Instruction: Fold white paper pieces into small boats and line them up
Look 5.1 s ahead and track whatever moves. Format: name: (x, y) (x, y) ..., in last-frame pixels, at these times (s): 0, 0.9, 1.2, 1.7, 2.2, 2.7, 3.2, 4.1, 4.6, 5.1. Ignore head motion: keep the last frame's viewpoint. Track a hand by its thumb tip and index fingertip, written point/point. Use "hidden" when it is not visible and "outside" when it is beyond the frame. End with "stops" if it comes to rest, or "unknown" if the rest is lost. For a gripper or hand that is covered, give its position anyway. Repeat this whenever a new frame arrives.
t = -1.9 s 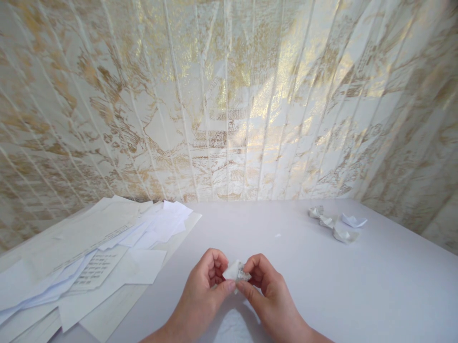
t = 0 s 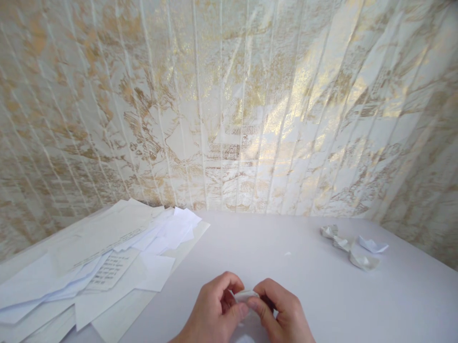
folded white paper boat: (245, 296) (241, 308) (239, 306) (242, 306) (239, 294) (240, 291) (244, 302) (245, 312) (251, 304) (251, 312)
left hand: (247, 305)/(243, 301) (235, 313)/(243, 309) (237, 314)/(245, 305) (237, 314)/(245, 295) (233, 301)/(243, 289) (234, 291)/(240, 274) (241, 297)/(240, 273) (240, 306)/(239, 291) (246, 294)/(249, 297) (253, 301)/(247, 305)
right hand: (250, 295)/(256, 313) (246, 321)/(243, 321) (243, 317)/(241, 314) (251, 321)/(245, 313) (259, 308)/(248, 310) (251, 312)/(251, 313) (255, 306)/(252, 290) (256, 309)/(251, 292) (252, 301)/(251, 299) (246, 301)/(256, 304)

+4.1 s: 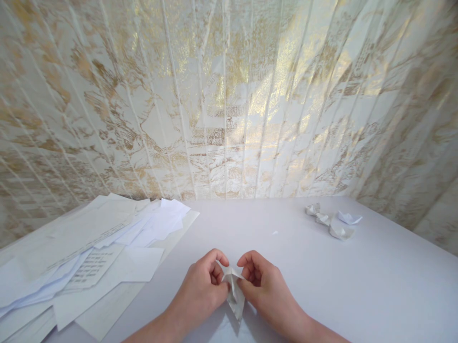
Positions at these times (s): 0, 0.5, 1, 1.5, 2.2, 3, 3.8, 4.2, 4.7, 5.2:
folded white paper boat: (234, 289) (239, 281) (238, 288) (233, 287) (230, 291) (231, 281) (233, 287) (227, 289) (231, 282) (233, 267)
left hand: (229, 285)/(227, 271) (234, 273)/(236, 275) (239, 278)/(234, 283) (234, 279)/(232, 283) (221, 288)/(213, 284) (234, 264)/(231, 269) (233, 284)/(235, 271) (232, 282)/(235, 269) (230, 268)/(229, 266) (228, 262)/(224, 254)
right hand: (244, 285)/(239, 271) (240, 278)/(240, 277) (234, 279)/(244, 280) (238, 274)/(243, 278) (240, 282)/(243, 282) (239, 279)/(238, 268) (236, 292)/(235, 264) (235, 295)/(230, 270) (241, 278)/(234, 266) (241, 272)/(239, 260)

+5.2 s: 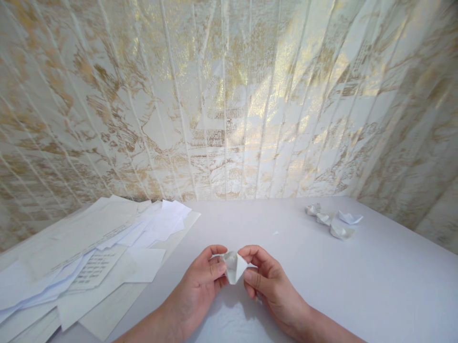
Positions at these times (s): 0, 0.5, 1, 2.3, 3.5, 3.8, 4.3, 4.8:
folded white paper boat: (234, 267) (231, 276) (235, 281) (233, 290) (234, 284) (234, 283) (233, 299) (231, 292)
left hand: (229, 262)/(226, 255) (231, 285)/(235, 263) (229, 274)/(216, 284) (221, 286)/(218, 296) (235, 265)/(230, 275) (237, 267)/(227, 273) (229, 278)/(224, 281) (214, 277)/(211, 285)
right hand: (242, 272)/(241, 260) (239, 275)/(240, 273) (241, 277)/(242, 276) (242, 283)/(242, 286) (238, 271)/(242, 274) (243, 274)/(244, 273) (243, 286)/(238, 282) (243, 301)/(235, 290)

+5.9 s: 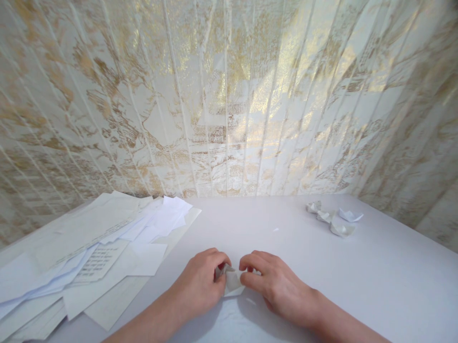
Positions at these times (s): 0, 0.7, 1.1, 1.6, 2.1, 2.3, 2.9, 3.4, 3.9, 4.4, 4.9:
folded white paper boat: (233, 283) (235, 291) (234, 293) (232, 293) (230, 295) (229, 296) (229, 283) (227, 284) (224, 284) (226, 282) (229, 286)
left hand: (219, 277)/(230, 278) (238, 271)/(234, 276) (225, 279)/(230, 287) (221, 277)/(228, 285) (221, 277)/(227, 287) (222, 276)/(228, 283) (218, 271)/(222, 280) (221, 270)/(224, 278) (220, 272)/(219, 281) (217, 268)/(220, 279) (218, 275)/(224, 285)
right hand: (254, 277)/(246, 291) (255, 276)/(241, 276) (251, 276)/(238, 274) (251, 277)/(237, 273) (249, 279)/(234, 273) (246, 279)/(234, 278) (240, 293)/(244, 311) (237, 294)/(242, 311) (238, 293)/(241, 310) (238, 293)/(240, 310) (241, 280)/(239, 281)

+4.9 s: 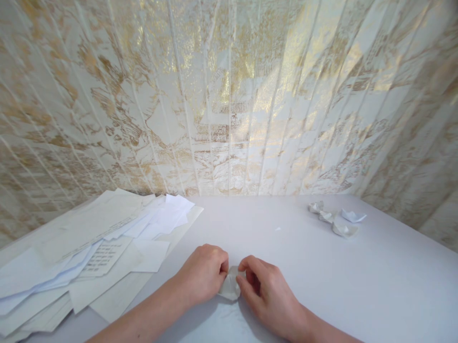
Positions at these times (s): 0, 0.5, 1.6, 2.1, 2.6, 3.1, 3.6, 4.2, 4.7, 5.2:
folded white paper boat: (231, 284) (234, 288) (239, 270) (238, 269) (238, 269) (238, 267) (238, 261) (242, 268) (240, 271) (237, 271)
left hand: (220, 273)/(226, 282) (218, 283)/(220, 288) (224, 268)/(229, 276) (223, 279)/(244, 265) (224, 277)/(240, 269) (232, 274)/(239, 258) (236, 255)/(230, 246) (239, 265)/(239, 253) (246, 271)/(240, 253) (248, 282)/(248, 271)
right hand: (243, 278)/(241, 279) (248, 267)/(244, 264) (252, 265)/(250, 266) (252, 278)/(244, 273) (250, 276)/(247, 277) (249, 276)/(246, 275) (249, 275)/(247, 278) (246, 257)/(248, 267) (251, 266)/(258, 276) (249, 264)/(245, 259)

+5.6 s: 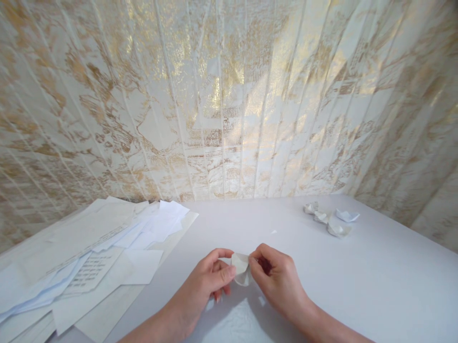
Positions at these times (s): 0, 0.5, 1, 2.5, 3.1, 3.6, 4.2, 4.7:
folded white paper boat: (241, 268) (240, 269) (238, 268) (265, 259) (356, 248) (349, 244) (341, 230) (336, 221)
folded white paper boat: (339, 229) (339, 229) (339, 229) (339, 229) (339, 229) (339, 229) (334, 218) (328, 214)
left hand: (237, 266)/(237, 260) (231, 280)/(243, 259) (231, 270)/(240, 260) (234, 282)/(234, 264) (231, 287)/(237, 273) (231, 290)/(237, 276) (230, 291)/(237, 278) (231, 291)/(238, 280)
right hand: (254, 261)/(254, 273) (254, 260)/(255, 268) (250, 259)/(250, 266) (279, 250)/(277, 257) (369, 235)/(369, 241) (361, 253)/(358, 259) (345, 241)/(345, 238) (331, 227)/(332, 223)

